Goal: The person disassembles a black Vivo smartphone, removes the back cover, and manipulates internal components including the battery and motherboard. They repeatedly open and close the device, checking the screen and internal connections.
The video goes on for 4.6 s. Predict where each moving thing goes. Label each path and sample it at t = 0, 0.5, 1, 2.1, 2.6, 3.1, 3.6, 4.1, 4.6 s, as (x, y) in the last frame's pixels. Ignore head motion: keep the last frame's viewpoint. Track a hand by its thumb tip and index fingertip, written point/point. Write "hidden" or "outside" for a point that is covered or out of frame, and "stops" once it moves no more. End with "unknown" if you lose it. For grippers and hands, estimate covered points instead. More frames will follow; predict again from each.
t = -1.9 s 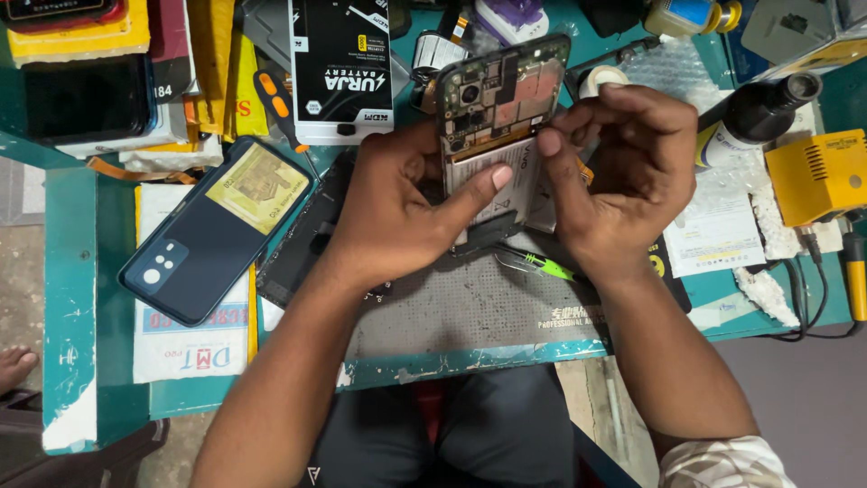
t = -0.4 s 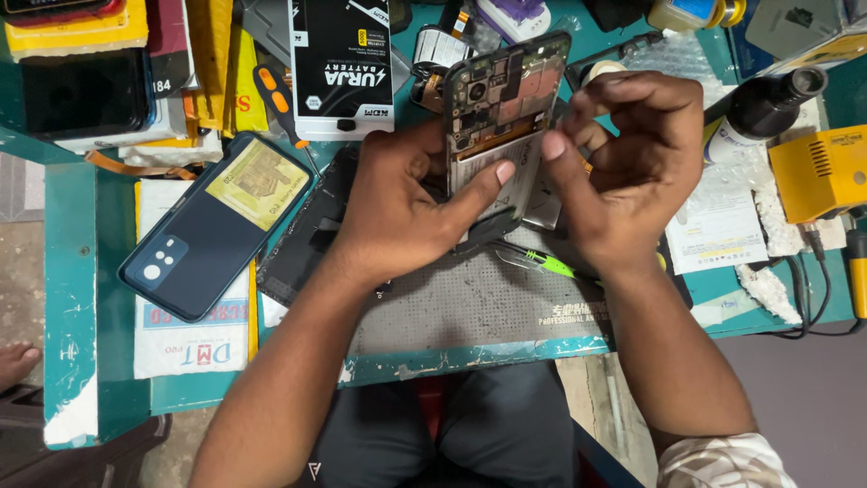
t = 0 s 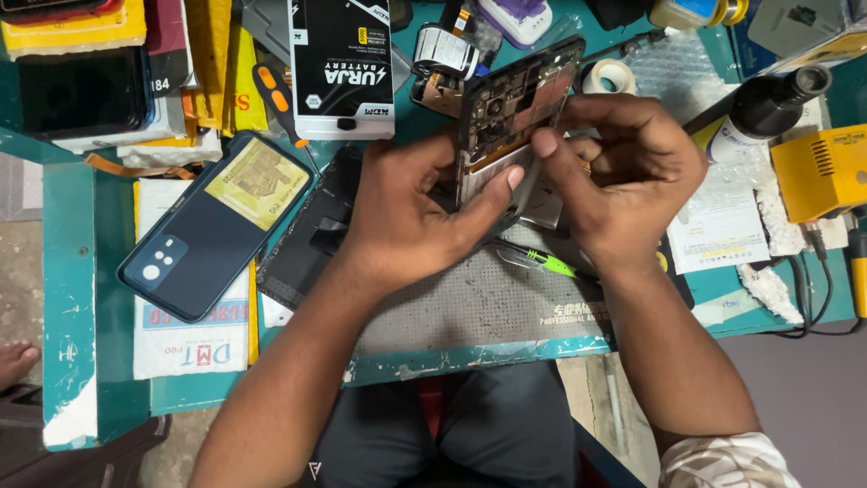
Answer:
black Vivo smartphone with back cover removed: (512, 144) (511, 153) (505, 166) (506, 172) (517, 178) stops
left hand: (512, 181)/(506, 154) (518, 190)/(506, 164) (513, 204)/(506, 174) (512, 205)/(506, 187) (519, 213)/(509, 189) (520, 214)/(515, 183) (522, 214)/(520, 177) stops
right hand: (544, 132)/(575, 116) (579, 141)/(590, 133) (581, 160)/(595, 140) (608, 154)/(590, 129) (590, 170)/(577, 135) (598, 168)/(577, 142) (584, 168)/(574, 135) (576, 168)/(578, 132) (569, 167)/(577, 134)

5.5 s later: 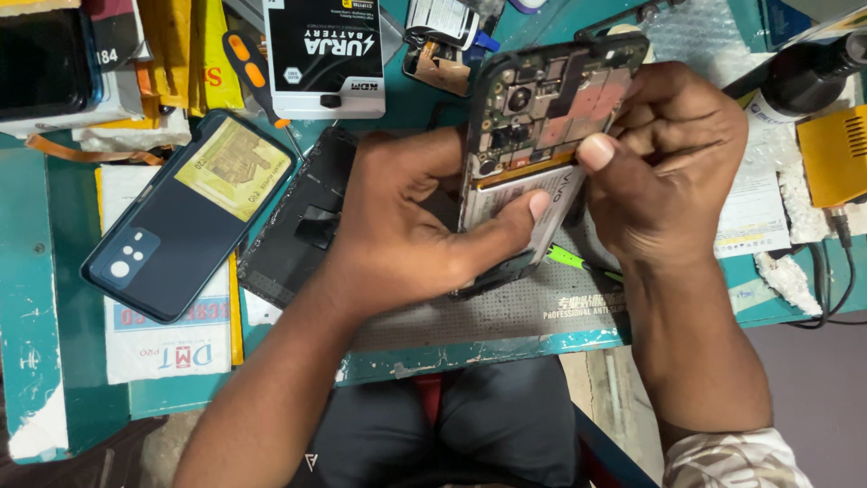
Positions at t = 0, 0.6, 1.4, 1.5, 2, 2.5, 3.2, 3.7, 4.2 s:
black Vivo smartphone with back cover removed: (535, 165) (525, 162) (512, 111) (524, 102) (533, 89) (531, 90) (498, 119) (503, 116) (493, 116)
left hand: (536, 206)/(536, 162) (534, 200)/(535, 153) (528, 156)/(513, 100) (521, 152)/(432, 29) (483, 99)/(460, 86) (472, 96)/(445, 66) (454, 105)/(419, 120) (457, 114)/(456, 97) (476, 119)/(478, 91)
right hand: (592, 140)/(608, 107) (595, 139)/(597, 91) (542, 138)/(534, 80) (548, 124)/(544, 80) (551, 131)/(565, 84) (546, 132)/(564, 82) (526, 136)/(522, 67) (537, 130)/(532, 80) (528, 139)/(529, 80)

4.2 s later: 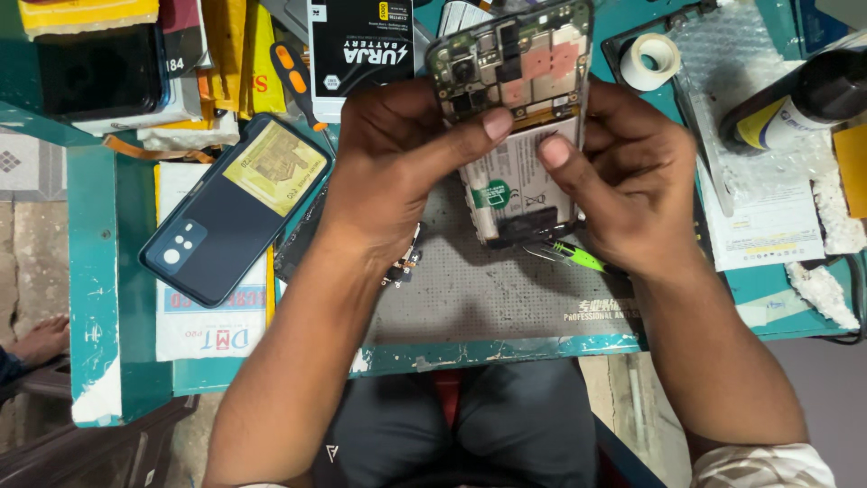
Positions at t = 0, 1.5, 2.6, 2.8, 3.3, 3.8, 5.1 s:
black Vivo smartphone with back cover removed: (515, 126) (534, 149) (525, 135) (523, 132) (514, 111) (481, 232) (456, 219)
left hand: (499, 128)/(501, 104) (524, 150)/(521, 141) (519, 130)/(509, 138) (519, 128)/(512, 121) (505, 95)/(505, 77) (392, 256)/(439, 182) (414, 80)/(412, 159)
right hand: (548, 147)/(550, 95) (562, 142)/(554, 124) (569, 114)/(557, 109) (566, 116)/(559, 111) (509, 175)/(554, 49) (505, 292)/(440, 199) (479, 222)/(484, 218)

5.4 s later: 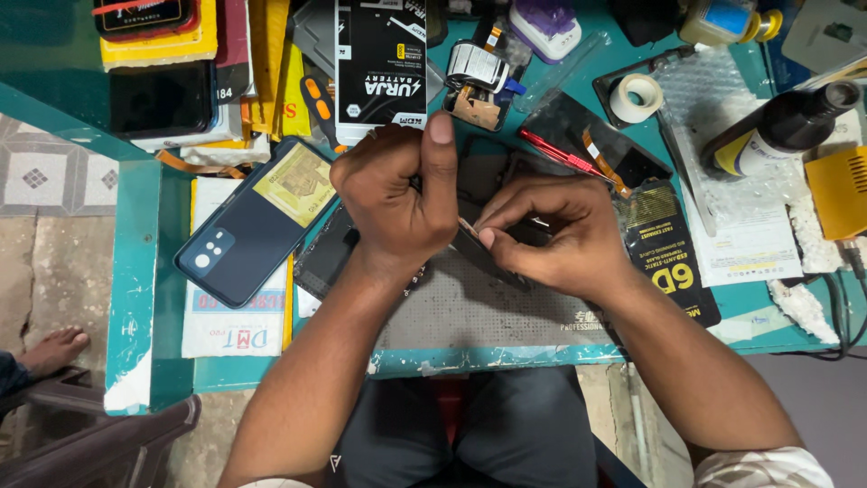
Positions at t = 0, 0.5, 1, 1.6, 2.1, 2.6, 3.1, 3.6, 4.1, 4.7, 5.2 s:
left hand: (441, 117)/(429, 186) (441, 120)/(428, 185) (441, 104)/(426, 175) (443, 104)/(431, 175) (445, 102)/(431, 176) (446, 102)/(430, 174) (445, 99)/(434, 177) (444, 98)/(432, 173) (442, 96)/(433, 171) (436, 88)/(434, 159) (433, 61)/(455, 136)
right hand: (488, 240)/(492, 236) (489, 239)/(491, 236) (495, 234)/(493, 229) (495, 233)/(497, 229) (496, 231)/(495, 226) (496, 231)/(497, 225) (498, 229)/(498, 227) (499, 231)/(498, 225) (498, 228)/(497, 222) (501, 201)/(480, 189) (504, 232)/(463, 168)

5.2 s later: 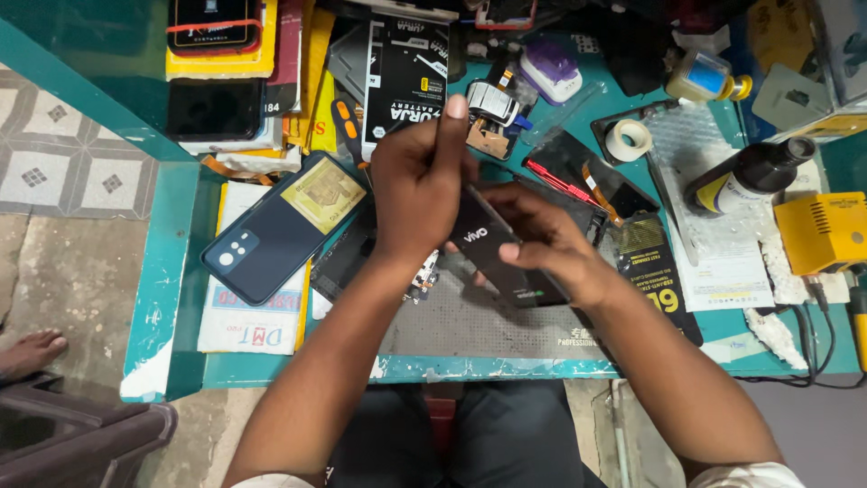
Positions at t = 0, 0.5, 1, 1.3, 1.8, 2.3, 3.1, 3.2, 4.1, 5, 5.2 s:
black Vivo smartphone with back cover removed: (488, 244) (546, 190) (556, 189) (554, 190) (556, 186) (547, 171) (555, 188) (553, 188) (528, 209) stops
left hand: (461, 110)/(470, 172) (484, 123)/(499, 120) (477, 122)/(509, 150) (476, 124)/(504, 160) (484, 101)/(491, 158) (474, 94)/(497, 124) (482, 111)/(504, 138) (477, 112)/(498, 137) (481, 119)/(496, 143) (483, 116)/(500, 137) (481, 111)/(499, 134)
right hand: (509, 254)/(472, 201) (603, 198)/(532, 144) (618, 197)/(542, 160) (614, 198)/(543, 153) (621, 194)/(550, 141) (599, 168)/(526, 132) (628, 160)/(536, 132) (618, 173)/(537, 130) (565, 195)/(507, 168) (566, 188)/(495, 168) (571, 186)/(502, 157)

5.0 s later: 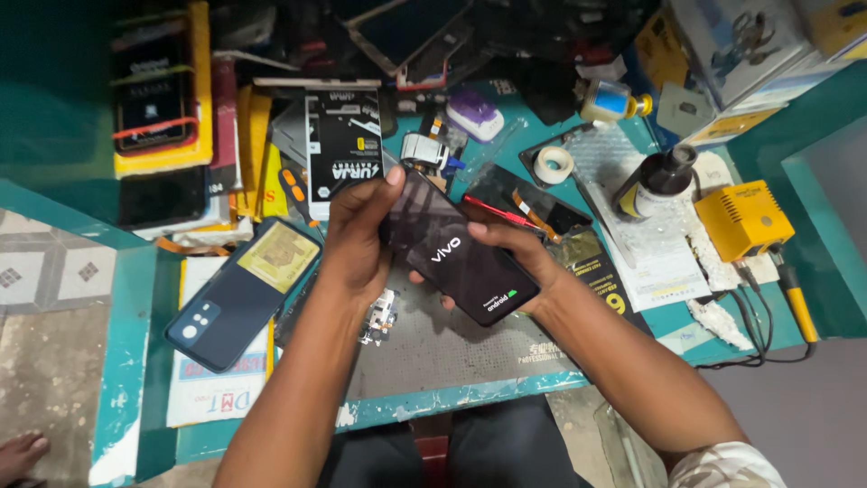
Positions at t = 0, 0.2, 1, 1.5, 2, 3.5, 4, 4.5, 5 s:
black Vivo smartphone with back cover removed: (451, 248) (452, 244) (465, 218) (464, 220) (468, 213) (466, 215) (465, 214) (472, 210) (473, 209)
left hand: (393, 175)/(413, 190) (390, 170)/(413, 187) (384, 180)/(412, 202) (384, 180)/(413, 203) (391, 182)/(421, 197) (392, 184)/(424, 203) (392, 184)/(421, 204) (392, 193)/(385, 203) (419, 218)/(404, 226)
right hand: (477, 225)/(420, 216) (480, 223)/(423, 205) (510, 194)/(452, 192) (510, 195)/(452, 193) (515, 189)/(457, 200) (513, 189)/(457, 200) (512, 190)/(457, 200) (517, 186)/(460, 189) (516, 185)/(457, 191)

